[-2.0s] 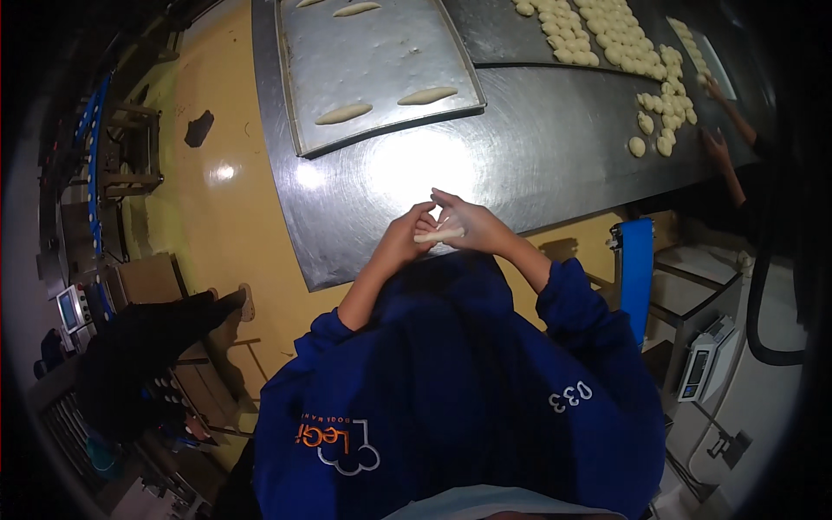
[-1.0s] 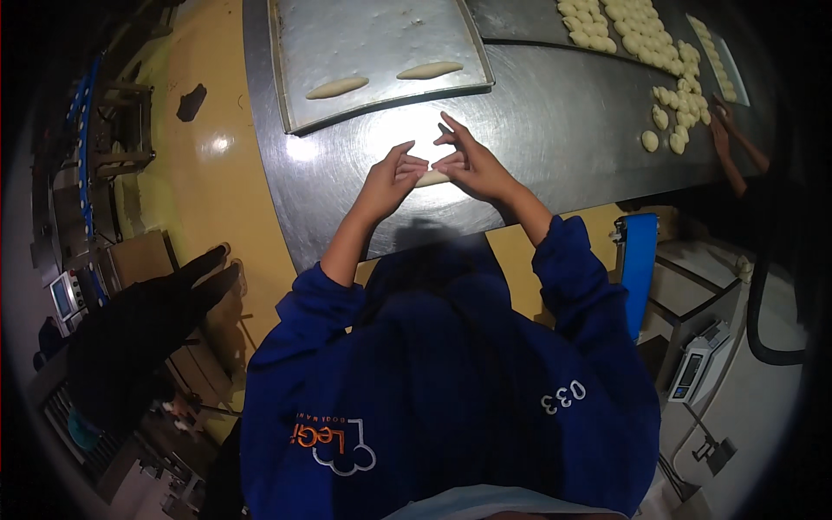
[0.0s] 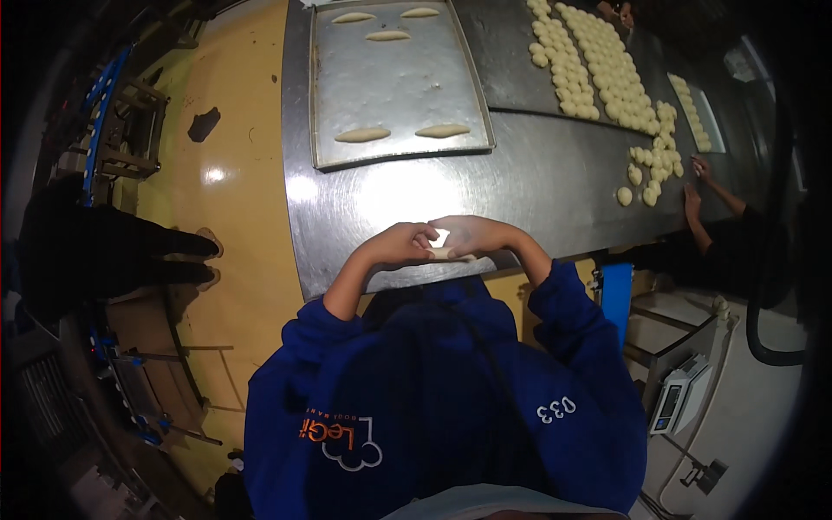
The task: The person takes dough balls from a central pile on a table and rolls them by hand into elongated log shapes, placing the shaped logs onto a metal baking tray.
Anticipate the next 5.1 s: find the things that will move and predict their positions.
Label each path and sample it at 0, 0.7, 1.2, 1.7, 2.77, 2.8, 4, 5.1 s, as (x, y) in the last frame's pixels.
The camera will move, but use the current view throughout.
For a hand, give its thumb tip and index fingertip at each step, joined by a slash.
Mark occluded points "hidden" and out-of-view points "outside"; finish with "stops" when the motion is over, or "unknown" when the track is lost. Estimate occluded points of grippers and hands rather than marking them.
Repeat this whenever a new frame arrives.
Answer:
tapered dough log: (449, 255) (394, 100) stops
pale dough piece: (541, 60) (541, 60) (541, 60) (541, 60) (535, 51) (529, 52) (434, 196) (432, 215)
left hand: (428, 251)/(433, 233) (382, 111)/(382, 98) (375, 115)/(376, 105) (355, 128)/(357, 104) (365, 258)/(364, 234) (364, 259)/(363, 235) (426, 202)/(427, 183) (397, 232)/(406, 221)
right hand: (448, 252)/(431, 219) (411, 111)/(399, 79) (421, 109)/(410, 77) (443, 119)/(435, 86) (523, 63)/(540, 42) (522, 64)/(536, 41) (450, 212)/(442, 160) (464, 231)/(455, 212)

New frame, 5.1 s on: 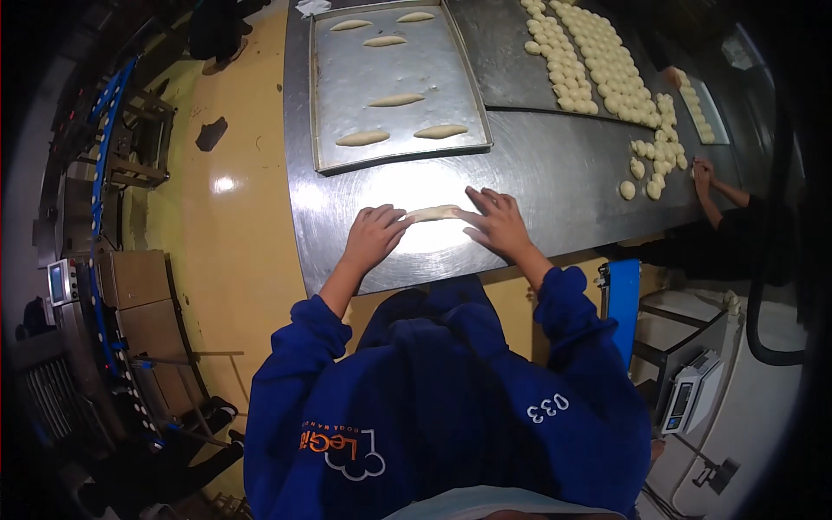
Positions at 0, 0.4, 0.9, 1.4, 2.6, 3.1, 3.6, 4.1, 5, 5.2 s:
pale dough piece: (434, 213) (433, 213) (434, 218) (434, 219) (427, 226) (429, 233) (432, 238) (429, 235) stops
left hand: (401, 231)/(409, 220) (403, 227)/(405, 208) (419, 244)/(424, 224) (423, 214)/(419, 188) (408, 242)/(414, 215) (420, 241)/(419, 207) (416, 251)/(416, 225) (410, 250)/(412, 226) (394, 243)/(393, 237) (392, 248)/(394, 240)
right hand: (468, 229)/(458, 210) (466, 225)/(459, 209) (459, 235)/(447, 223) (436, 213)/(435, 186) (450, 239)/(440, 210) (435, 239)/(433, 190) (445, 247)/(445, 205) (443, 245)/(439, 203) (456, 242)/(452, 226) (456, 242)/(452, 219)

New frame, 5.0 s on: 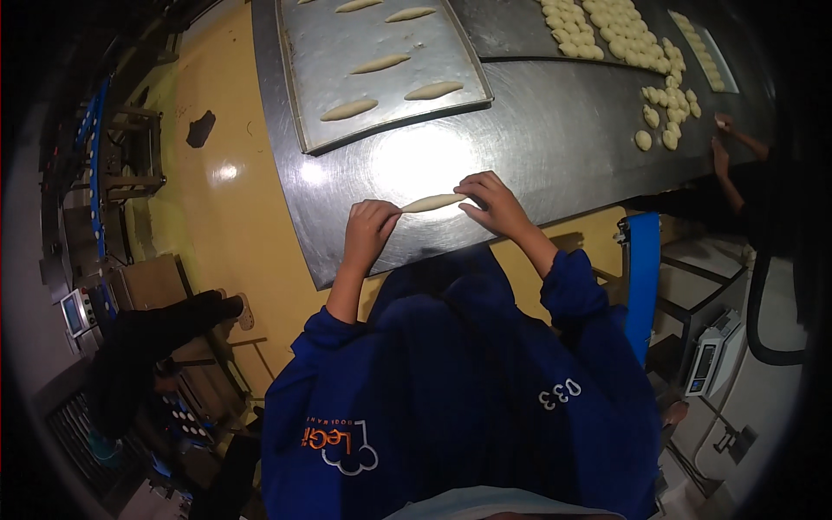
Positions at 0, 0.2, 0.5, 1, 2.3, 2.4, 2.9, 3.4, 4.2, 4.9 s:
pale dough piece: (433, 203) (432, 202) (430, 203) (431, 202) (358, 66) (347, 48) (332, 47) (330, 49) (326, 44) (326, 44)
left hand: (399, 216)/(397, 210) (397, 221)/(398, 213) (393, 221)/(395, 212) (393, 218)/(391, 208) (348, 79)/(348, 60) (337, 61)/(336, 45) (320, 58)/(318, 45) (310, 64)/(307, 58) (329, 153)/(326, 139) (398, 227)/(401, 216)
right hand: (465, 207)/(459, 191) (464, 209)/(457, 184) (450, 217)/(446, 183) (452, 212)/(448, 173) (373, 69)/(361, 28) (358, 52)/(346, 15) (352, 49)/(336, 17) (357, 46)/(339, 21) (458, 102)/(450, 87) (525, 131)/(523, 123)

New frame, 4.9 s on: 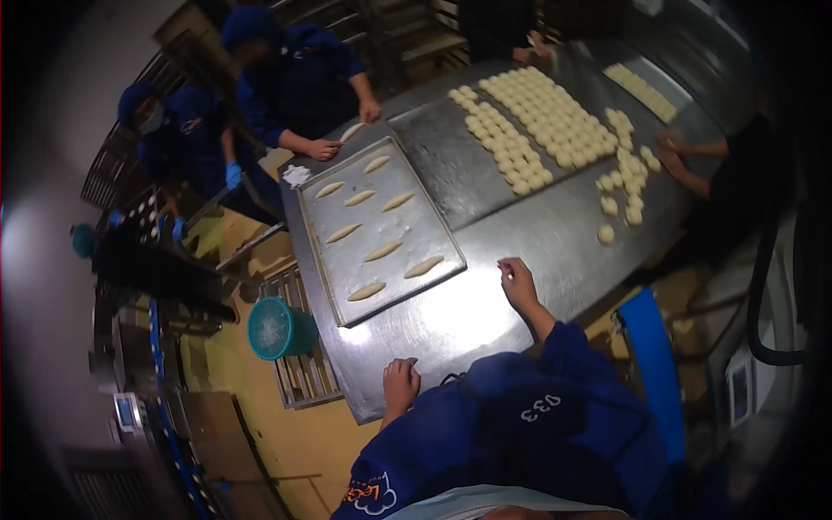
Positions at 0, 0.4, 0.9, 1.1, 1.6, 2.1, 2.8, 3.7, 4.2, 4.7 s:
left hand: (414, 370)/(415, 360) (415, 364)/(412, 359) (412, 363)/(409, 361) (412, 362)/(407, 361) (410, 357)/(409, 370) (402, 357)/(406, 366) (411, 342)/(413, 353) (415, 338)/(416, 347) (420, 334)/(419, 342) (414, 334)/(411, 343)
right hand: (506, 269)/(503, 263) (515, 281)/(509, 278) (511, 287)/(503, 285) (510, 288)/(502, 284) (503, 298)/(512, 295) (505, 293)/(514, 294) (500, 296)/(512, 296) (501, 290)/(511, 291) (504, 285)/(513, 286) (501, 276)/(508, 281)

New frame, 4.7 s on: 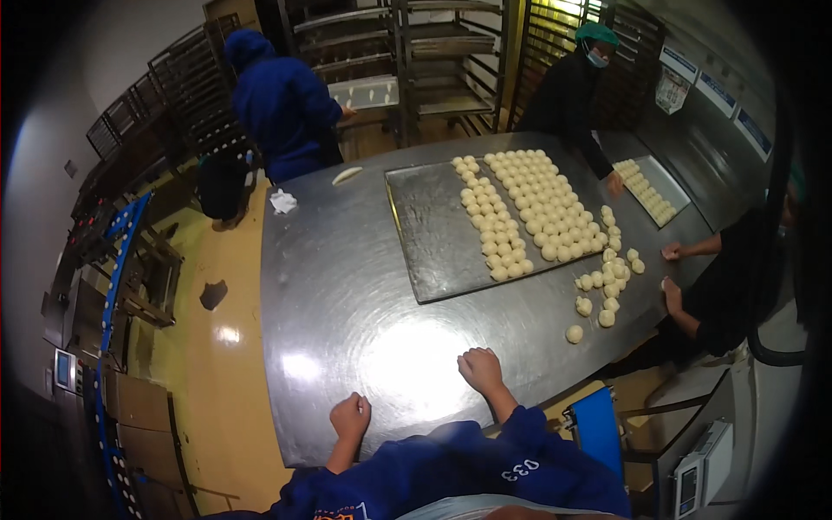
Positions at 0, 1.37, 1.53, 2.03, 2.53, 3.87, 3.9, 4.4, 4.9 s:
round dough ball: hidden (469, 196) (469, 195) hidden hidden (361, 403) (362, 403) (347, 428) (345, 449)
left hand: (363, 399)/(359, 407) (382, 397)/(377, 400) (384, 397)/(378, 400) (396, 389)/(390, 395) (391, 372)/(387, 375) (344, 389)/(355, 381) (344, 390)/(355, 382) (323, 424)/(330, 408) (323, 451)/(327, 435)
right hand: (460, 360)/(466, 365) (467, 199)/(467, 196) (465, 199)/(465, 196) unknown

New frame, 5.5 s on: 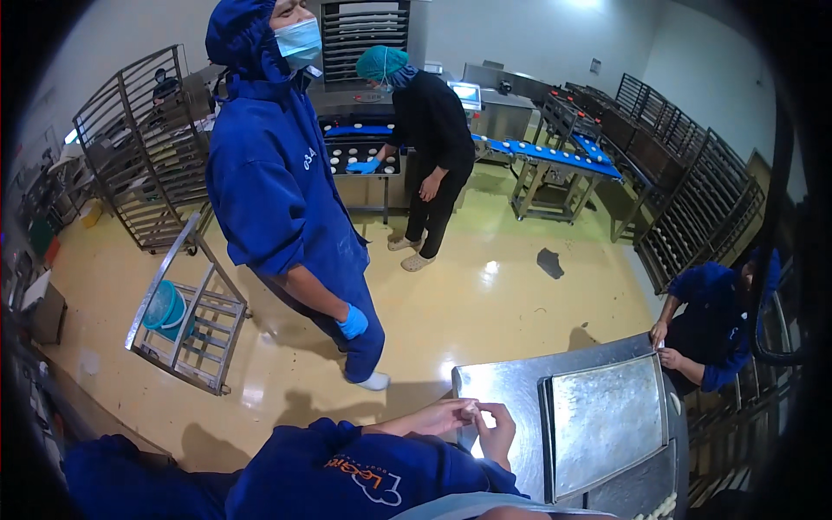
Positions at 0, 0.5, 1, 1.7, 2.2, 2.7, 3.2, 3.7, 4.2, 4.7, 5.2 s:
round dough ball: (469, 411) (479, 414) (482, 412) (465, 407) (452, 390) (426, 380) (438, 385) (449, 397) (474, 412) (488, 401) (464, 392)
left hand: (466, 400)/(479, 403) (476, 403)/(487, 405) (481, 404)/(493, 405) (465, 399)/(476, 401) (445, 387)/(456, 386) (422, 375)/(435, 373) (429, 380)/(442, 377) (442, 385)/(458, 394) (475, 397)/(488, 407) (486, 402)/(495, 398) (462, 393)/(469, 387)
right hand: (475, 413)/(480, 408) (483, 416)/(495, 405) (483, 427)/(500, 409) (466, 414)/(474, 395) (456, 398)/(458, 380) (433, 383)/(432, 372) (447, 387)/(448, 383) (452, 404)/(456, 395) (479, 418)/(484, 408) (489, 408)/(498, 395) (495, 383)/(506, 363)

